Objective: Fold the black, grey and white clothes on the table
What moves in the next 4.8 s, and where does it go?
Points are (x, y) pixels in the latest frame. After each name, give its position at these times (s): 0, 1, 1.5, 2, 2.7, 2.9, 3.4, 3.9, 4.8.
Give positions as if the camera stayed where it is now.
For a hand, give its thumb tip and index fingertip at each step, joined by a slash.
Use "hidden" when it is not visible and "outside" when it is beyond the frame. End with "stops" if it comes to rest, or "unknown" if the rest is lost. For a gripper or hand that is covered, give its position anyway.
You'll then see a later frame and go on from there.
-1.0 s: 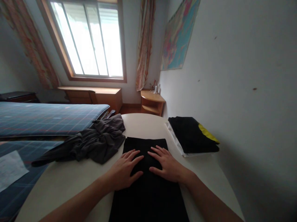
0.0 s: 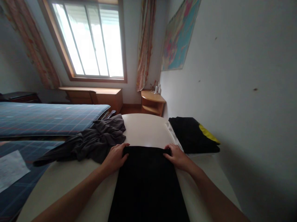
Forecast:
plain black garment: (147, 185) (150, 170) (152, 165) (151, 171) (153, 163) (154, 162) (155, 159) (156, 160) (153, 176)
left hand: (126, 153)/(130, 145) (131, 144)/(129, 140) (131, 157)/(127, 152) (127, 185)/(131, 181) (130, 158)/(133, 152) (131, 158)/(135, 154) (130, 154)/(134, 152) (133, 162)/(141, 154) (143, 189)/(153, 164)
right hand: (164, 154)/(164, 151) (166, 142)/(167, 139) (175, 151)/(177, 149) (172, 180)/(172, 170) (165, 182)/(155, 169) (156, 196)/(148, 170) (156, 179)/(146, 176) (147, 191)/(141, 182) (149, 168)/(147, 153)

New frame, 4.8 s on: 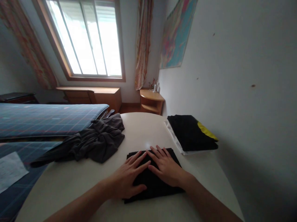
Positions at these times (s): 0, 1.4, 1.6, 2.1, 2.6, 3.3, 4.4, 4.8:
plain black garment: (151, 175) (158, 166) (160, 155) (177, 129) (192, 131) (196, 130) (193, 128) (193, 128)
grey printed T-shirt: (92, 142) (92, 142) (92, 142) (92, 142) (92, 142) (92, 142) (132, 143) (137, 143)
left hand: (142, 187)/(152, 162) (134, 163)/(145, 155) (136, 159)/(141, 149) (135, 160)/(140, 151) (135, 160)/(140, 151) (135, 160)/(140, 151) (132, 164)/(141, 156) (123, 152)/(126, 140)
right hand: (148, 166)/(146, 151) (161, 148)/(157, 143) (162, 140)/(158, 134) (172, 115)/(169, 111) (194, 119)/(193, 118) (176, 119)/(176, 119) (144, 168)/(139, 152) (160, 138)/(160, 136)

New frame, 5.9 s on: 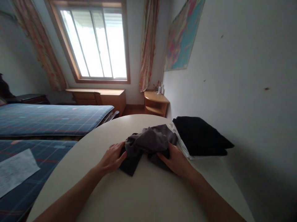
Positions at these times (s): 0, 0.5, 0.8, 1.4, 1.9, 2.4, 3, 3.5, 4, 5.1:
grey printed T-shirt: (148, 145) (142, 148) (143, 147) (140, 140) (139, 138) (137, 143) (132, 142) (135, 144) (140, 146) (133, 169)
left hand: (129, 151)/(129, 146) (109, 133)/(116, 137) (127, 149)/(128, 143) (120, 146)/(126, 141) (131, 151)/(135, 143) (120, 143)/(121, 137) (152, 183)/(150, 160) (133, 154)/(139, 148) (131, 146)/(133, 143) (124, 143)/(122, 135)
right hand: (159, 153)/(162, 141) (168, 141)/(165, 140) (168, 142)/(173, 131) (178, 141)/(173, 134) (168, 145)/(166, 143) (177, 144)/(173, 131) (168, 153)/(162, 150) (174, 143)/(169, 140) (181, 139)/(176, 136) (156, 213)/(151, 209)

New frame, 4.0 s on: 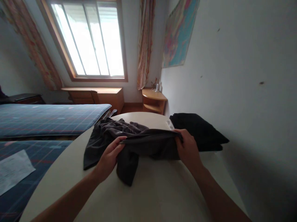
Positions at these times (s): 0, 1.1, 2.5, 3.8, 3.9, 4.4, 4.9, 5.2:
grey printed T-shirt: (135, 143) (129, 167) (132, 173) (132, 172) (132, 173) (132, 172) (133, 167) (133, 165)
left hand: (125, 143)/(128, 141) (120, 141)/(118, 133) (111, 142)/(112, 137) (105, 133)/(104, 130) (113, 138)/(113, 132) (122, 152)/(122, 141) (121, 139)/(122, 133) (125, 136)/(126, 134)
right hand: (176, 136)/(171, 132) (150, 209)/(146, 205) (168, 138)/(168, 136) (166, 139)/(167, 136) (160, 144)/(165, 143) (157, 152)/(156, 140) (163, 151)/(157, 138) (159, 153)/(160, 147)

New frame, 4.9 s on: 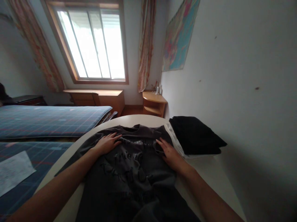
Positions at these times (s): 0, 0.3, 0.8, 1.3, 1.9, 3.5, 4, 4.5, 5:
grey printed T-shirt: (132, 169) (132, 168) (132, 167) (132, 164) (131, 163) (131, 161) (131, 165) (133, 172) (129, 168)
left hand: (120, 141)/(122, 135) (125, 139)/(126, 136) (135, 144)/(131, 135) (133, 138)/(133, 135) (126, 174)/(136, 159) unknown
right hand: (162, 153)/(156, 140) (157, 155)/(159, 150) (159, 182)/(154, 164) (168, 148)/(163, 147) (156, 166)/(151, 152) (153, 169)/(150, 160) (157, 174)/(156, 174) (152, 160)/(155, 146) (156, 155)/(158, 144)

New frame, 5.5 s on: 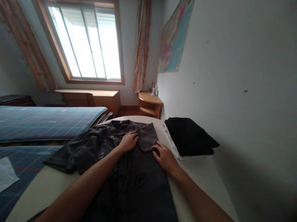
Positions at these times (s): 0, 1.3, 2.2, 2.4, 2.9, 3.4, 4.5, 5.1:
left hand: (137, 137)/(138, 135) (133, 138)/(134, 136) (128, 137)/(130, 134) (130, 139)/(132, 136) (135, 142)/(135, 137) (135, 141)/(135, 136) (127, 138)/(130, 134) (113, 138)/(111, 133)
right hand: (154, 151)/(152, 148) (151, 152)/(149, 151) (147, 153)/(145, 152) (147, 153)/(145, 152) (148, 151)/(146, 147) (146, 131)/(146, 129) (151, 131)/(153, 129) (158, 145)/(160, 147)

